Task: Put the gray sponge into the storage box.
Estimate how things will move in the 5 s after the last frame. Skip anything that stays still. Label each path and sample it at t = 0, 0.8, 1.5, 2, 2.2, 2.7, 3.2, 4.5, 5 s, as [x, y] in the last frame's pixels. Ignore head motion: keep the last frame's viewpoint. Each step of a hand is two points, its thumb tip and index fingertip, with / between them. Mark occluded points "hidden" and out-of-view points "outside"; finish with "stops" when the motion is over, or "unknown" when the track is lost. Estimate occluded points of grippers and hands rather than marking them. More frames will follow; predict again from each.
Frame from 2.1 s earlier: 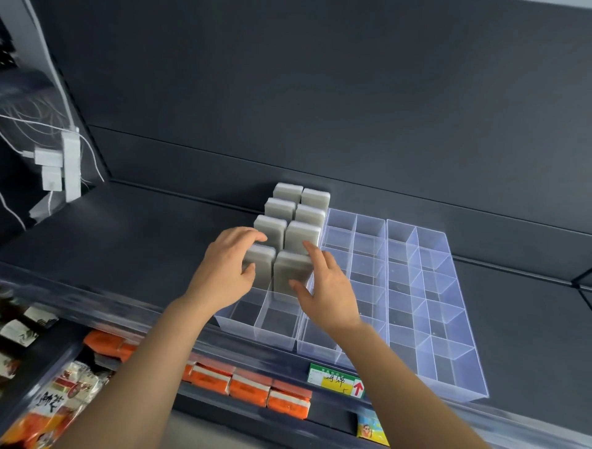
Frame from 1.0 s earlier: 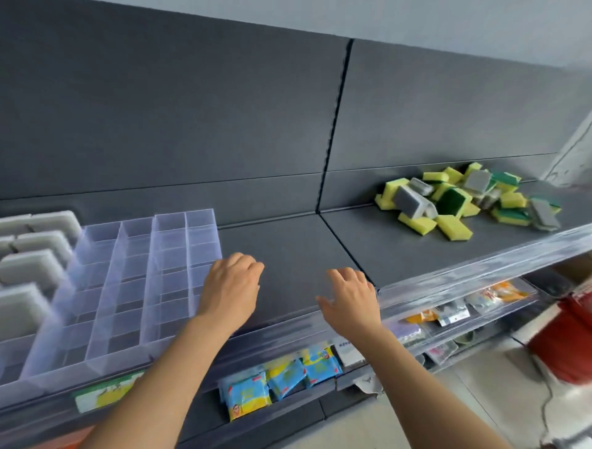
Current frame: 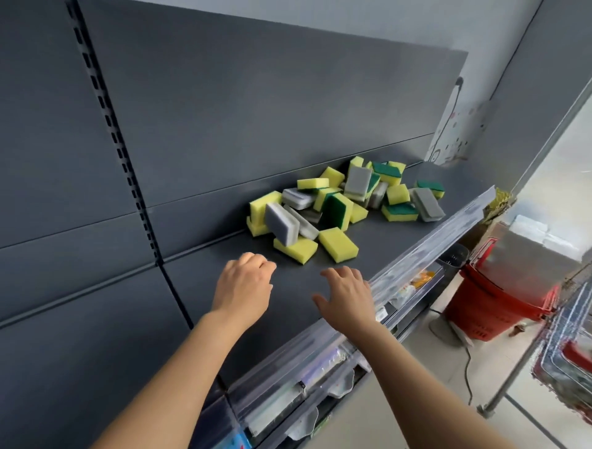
gray sponge: [281, 223] [279, 214] [248, 217] [200, 280] [173, 318] outside hidden hidden hidden
gray sponge: [302, 222] [295, 213] [285, 197] [246, 239] [218, 265] [16, 446] hidden hidden hidden
left hand: [268, 288]/[270, 272] [298, 229]/[281, 214] [237, 229]/[226, 213] [172, 290]/[144, 290] [141, 336]/[130, 337] outside unknown
right hand: [311, 291]/[322, 267] [306, 228]/[298, 214] [298, 215]/[284, 195] [238, 247]/[239, 230] [210, 271]/[212, 245] outside/[5, 389] unknown

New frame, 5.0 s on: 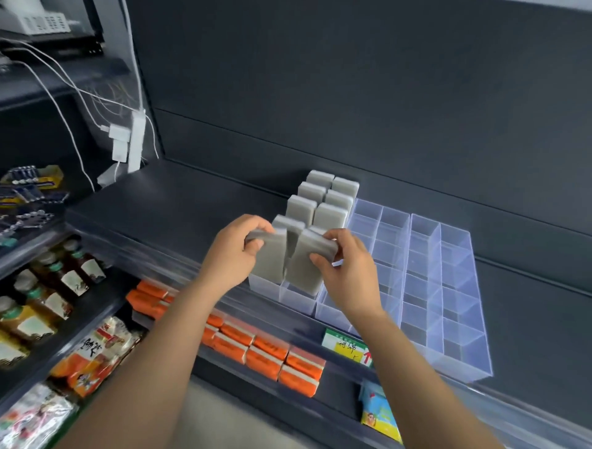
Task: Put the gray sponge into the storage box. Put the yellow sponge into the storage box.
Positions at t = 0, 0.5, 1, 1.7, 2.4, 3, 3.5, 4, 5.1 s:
left hand: [257, 239]/[273, 231] [255, 240]/[273, 236] [260, 250]/[277, 248] [312, 264]/[327, 252] [507, 377]/[537, 371] outside outside outside outside
right hand: [314, 254]/[323, 238] [307, 268]/[315, 253] [307, 269]/[315, 252] [351, 295]/[371, 269] outside outside outside outside outside

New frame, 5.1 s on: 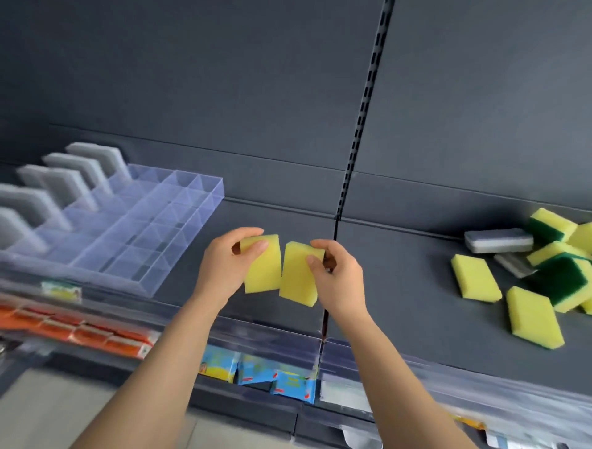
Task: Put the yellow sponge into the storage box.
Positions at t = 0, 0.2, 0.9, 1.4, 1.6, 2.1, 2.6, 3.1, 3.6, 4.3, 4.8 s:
yellow and green sponge: [262, 264] [205, 257] [87, 212] [117, 163] [124, 155] [141, 169] [142, 170] [141, 171] [134, 168] stops
yellow and green sponge: [301, 273] [251, 263] [127, 209] [140, 161] [144, 156] [155, 168] [158, 175] stops
left hand: [264, 241]/[265, 229] [206, 235]/[204, 224] [86, 203]/[88, 187] [109, 157]/[113, 143] [114, 147]/[120, 136] [124, 158]/[137, 155] [121, 158]/[136, 160] [123, 164]/[136, 164] [154, 176]/[159, 171] [258, 255]/[269, 245] [365, 307]/[374, 295]
right hand: [312, 256]/[311, 244] [260, 247]/[259, 235] [135, 197]/[140, 189] [150, 158]/[149, 150] [154, 152]/[152, 146] [165, 165]/[163, 159] [169, 174]/[165, 170] [163, 175]/[165, 162] [183, 193]/[198, 179] [286, 288]/[308, 270] [400, 350]/[427, 334]

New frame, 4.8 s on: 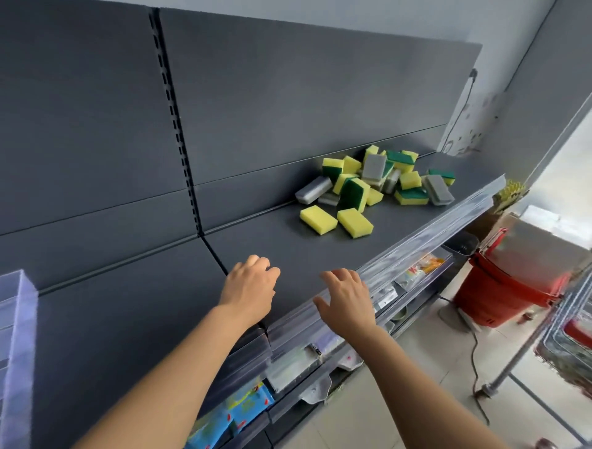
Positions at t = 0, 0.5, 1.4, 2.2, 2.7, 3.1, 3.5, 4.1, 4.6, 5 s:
yellow and green sponge: [318, 219] [318, 219] [327, 229] [250, 312] outside outside outside outside outside outside
yellow and green sponge: [354, 222] [354, 222] [352, 230] [280, 279] [104, 413] outside outside outside outside outside
left hand: [276, 284]/[275, 271] [327, 232]/[325, 224] [334, 222]/[323, 210] [250, 305]/[239, 282] outside outside outside outside outside outside
right hand: [315, 292]/[321, 270] [357, 243]/[361, 227] [345, 221]/[347, 209] [271, 269]/[274, 250] [82, 404]/[88, 364] outside outside outside outside outside

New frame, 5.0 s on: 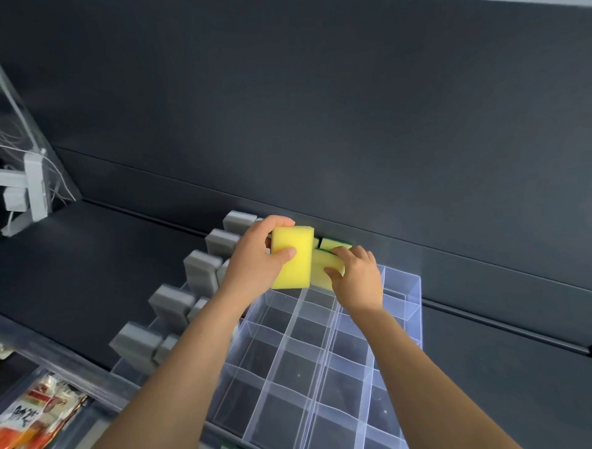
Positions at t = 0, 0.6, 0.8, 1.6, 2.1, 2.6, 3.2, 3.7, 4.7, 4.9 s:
yellow and green sponge: [292, 256] [307, 246] [304, 246] [304, 263] [305, 262] [296, 258] stops
left hand: [292, 248]/[295, 224] [286, 239]/[311, 226] [284, 237]/[305, 224] [283, 243]/[296, 238] [290, 258]/[295, 255] [333, 289]/[334, 264] outside/[452, 444] outside outside outside
right hand: [329, 266]/[333, 249] [336, 267]/[339, 261] [335, 266]/[337, 259] [330, 276]/[330, 264] [332, 280]/[330, 255] [380, 313]/[389, 285] outside outside unknown

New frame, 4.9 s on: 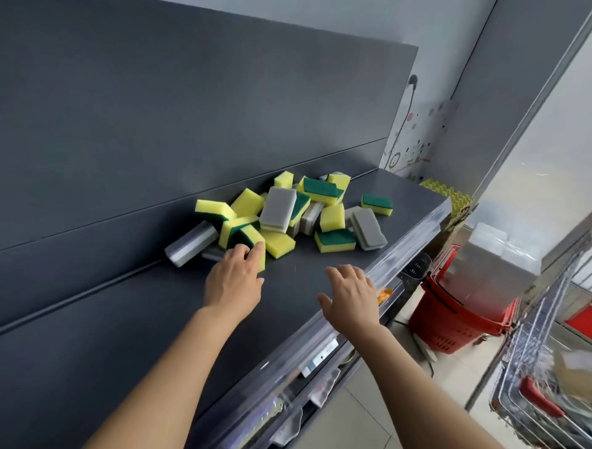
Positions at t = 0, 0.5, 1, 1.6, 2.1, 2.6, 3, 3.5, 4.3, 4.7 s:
yellow and green sponge: [249, 243] [249, 238] [261, 248] [267, 259] [217, 316] outside outside hidden hidden hidden
yellow and green sponge: [332, 218] [332, 218] [333, 213] [317, 190] [244, 259] [144, 373] outside hidden hidden hidden
left hand: [264, 273]/[260, 238] [270, 249]/[252, 238] [270, 247]/[262, 238] [269, 246]/[254, 236] [213, 293]/[195, 286] [77, 448]/outside unknown
right hand: [318, 291]/[328, 266] [326, 232]/[343, 213] [334, 217]/[341, 207] [325, 205]/[329, 186] [254, 247]/[251, 224] [139, 348]/[129, 334] outside unknown

